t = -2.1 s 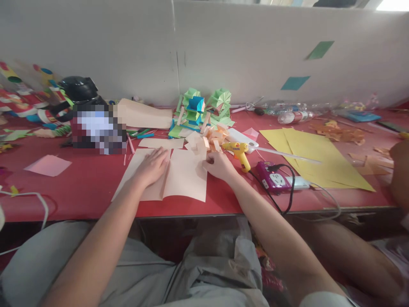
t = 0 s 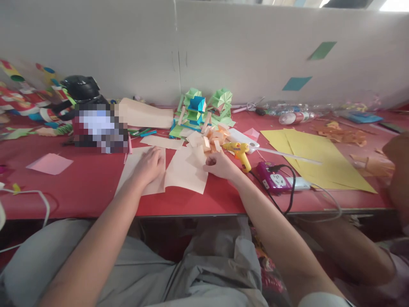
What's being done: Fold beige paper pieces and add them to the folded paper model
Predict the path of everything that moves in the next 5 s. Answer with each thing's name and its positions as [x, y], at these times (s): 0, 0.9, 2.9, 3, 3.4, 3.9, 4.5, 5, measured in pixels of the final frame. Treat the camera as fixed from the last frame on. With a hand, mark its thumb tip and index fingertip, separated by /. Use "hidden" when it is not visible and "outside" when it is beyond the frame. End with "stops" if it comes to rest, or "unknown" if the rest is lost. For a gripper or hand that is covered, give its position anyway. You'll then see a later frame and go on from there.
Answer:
beige paper sheet: [187, 170] [186, 170] [191, 161] [194, 163] [188, 163] [192, 156] [192, 161] [195, 162]
left hand: [161, 157]/[164, 153] [161, 159]/[162, 157] [177, 152]/[178, 149] [181, 156]/[180, 152] [178, 157]/[182, 145] [180, 150]/[173, 145] stops
right hand: [204, 167]/[210, 167] [198, 169]/[210, 167] [202, 152]/[201, 150] [202, 152]/[199, 147] [192, 194]/[185, 147] [206, 153]/[194, 141] [196, 158]/[196, 152] [197, 152]/[196, 153]

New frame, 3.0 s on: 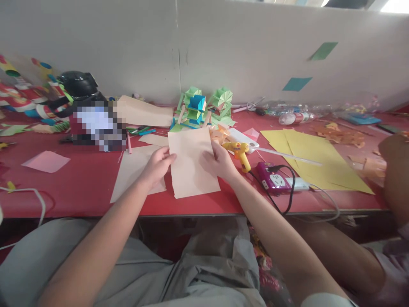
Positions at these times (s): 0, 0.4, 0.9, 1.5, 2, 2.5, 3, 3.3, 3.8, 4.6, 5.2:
left hand: [180, 155]/[180, 151] [177, 156]/[181, 144] [179, 149]/[173, 144] [176, 148]/[171, 144] [179, 148]/[173, 144] [178, 147]/[170, 144] [176, 146]/[168, 143] [174, 145]/[167, 143] [170, 143]/[163, 143] [161, 137]/[160, 142] [177, 145]/[172, 146]
right hand: [202, 152]/[199, 147] [191, 194]/[184, 146] [206, 153]/[194, 140] [195, 157]/[195, 151] [197, 152]/[196, 152] [200, 149]/[199, 151] [198, 149]/[198, 148] [199, 149]/[199, 150] [201, 149]/[201, 149] [201, 149]/[201, 149] [203, 147]/[204, 147]

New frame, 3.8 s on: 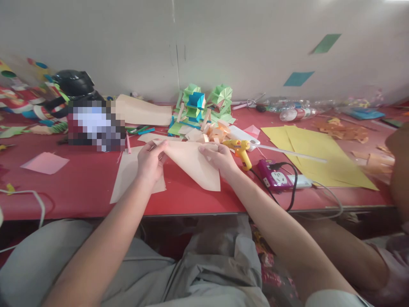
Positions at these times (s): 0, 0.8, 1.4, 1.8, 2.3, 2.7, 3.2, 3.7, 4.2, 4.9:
beige paper sheet: [195, 160] [195, 160] [195, 158] [194, 158] [193, 156] [194, 156] [195, 153] [194, 151] [182, 170] [180, 173]
left hand: [169, 142]/[162, 142] [160, 136]/[159, 141] [175, 143]/[171, 145] [166, 139]/[162, 141] [165, 135]/[170, 141] [174, 140]/[174, 150] [186, 148]/[185, 155] [186, 149]/[185, 154] [179, 151]/[176, 154] [176, 156]/[170, 162]
right hand: [200, 147]/[201, 148] [200, 148]/[201, 147] [203, 145]/[204, 145] [201, 146]/[203, 146] [202, 145]/[203, 146] [203, 144]/[204, 144] [206, 142]/[207, 142] [207, 141]/[208, 140] [194, 152]/[194, 151] [198, 149]/[199, 154]

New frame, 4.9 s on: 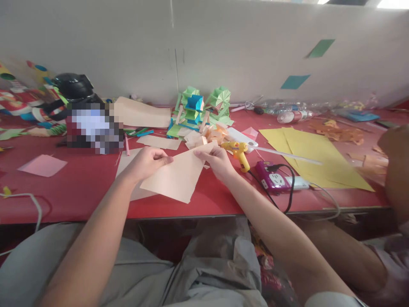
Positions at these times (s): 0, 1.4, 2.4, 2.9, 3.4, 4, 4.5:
beige paper sheet: [178, 176] [177, 181] [164, 167] [189, 181] [185, 187] [190, 174] [190, 173]
left hand: [174, 159]/[169, 165] [169, 157]/[172, 162] [151, 151]/[149, 155] [177, 163]/[178, 165] [177, 144]/[176, 145] [172, 144]/[168, 143] [171, 143]/[166, 144]
right hand: [196, 152]/[197, 156] [194, 167]/[191, 170] [202, 147]/[201, 154] [195, 155]/[197, 157] [188, 169]/[190, 170] [191, 160]/[194, 160] [192, 160]/[193, 159]

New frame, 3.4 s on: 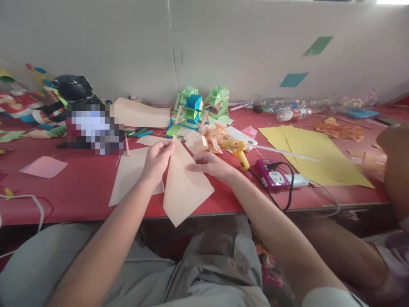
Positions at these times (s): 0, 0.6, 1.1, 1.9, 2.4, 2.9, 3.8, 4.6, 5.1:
beige paper sheet: [185, 186] [190, 173] [190, 172] [189, 174] [189, 171] [188, 172] [189, 171] [188, 166] [188, 163]
left hand: [177, 144]/[175, 145] [171, 143]/[167, 142] [170, 143]/[165, 143] [158, 134]/[159, 141] [171, 142]/[169, 144] [167, 139]/[165, 142] [165, 136]/[167, 141] [175, 145]/[171, 144] [176, 147]/[172, 146]
right hand: [187, 168]/[190, 170] [191, 159]/[193, 159] [192, 159]/[192, 159] [190, 161]/[190, 160] [191, 157]/[195, 158] [190, 158]/[193, 159] [191, 157]/[194, 159] [193, 153]/[196, 154] [194, 151]/[197, 153]

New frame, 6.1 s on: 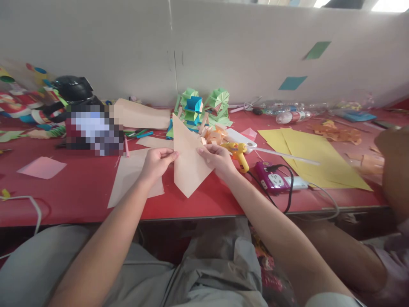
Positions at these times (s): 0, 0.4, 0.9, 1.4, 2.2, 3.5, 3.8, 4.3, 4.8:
beige paper sheet: [190, 159] [187, 156] [177, 184] [178, 190] [150, 175] [186, 148] [186, 150] [189, 155] [190, 162]
left hand: [182, 152]/[179, 153] [175, 147]/[175, 152] [177, 168]/[176, 170] [180, 170]/[183, 175] [151, 158]/[149, 161] [175, 147]/[171, 144] [169, 145]/[166, 148] [166, 146]/[167, 142] [165, 148]/[164, 144]
right hand: [199, 148]/[200, 151] [196, 152]/[200, 154] [194, 155]/[194, 153] [188, 171]/[187, 173] [201, 157]/[202, 161] [204, 143]/[199, 138] [200, 150]/[198, 149] [201, 149]/[202, 149] [201, 151]/[198, 148]

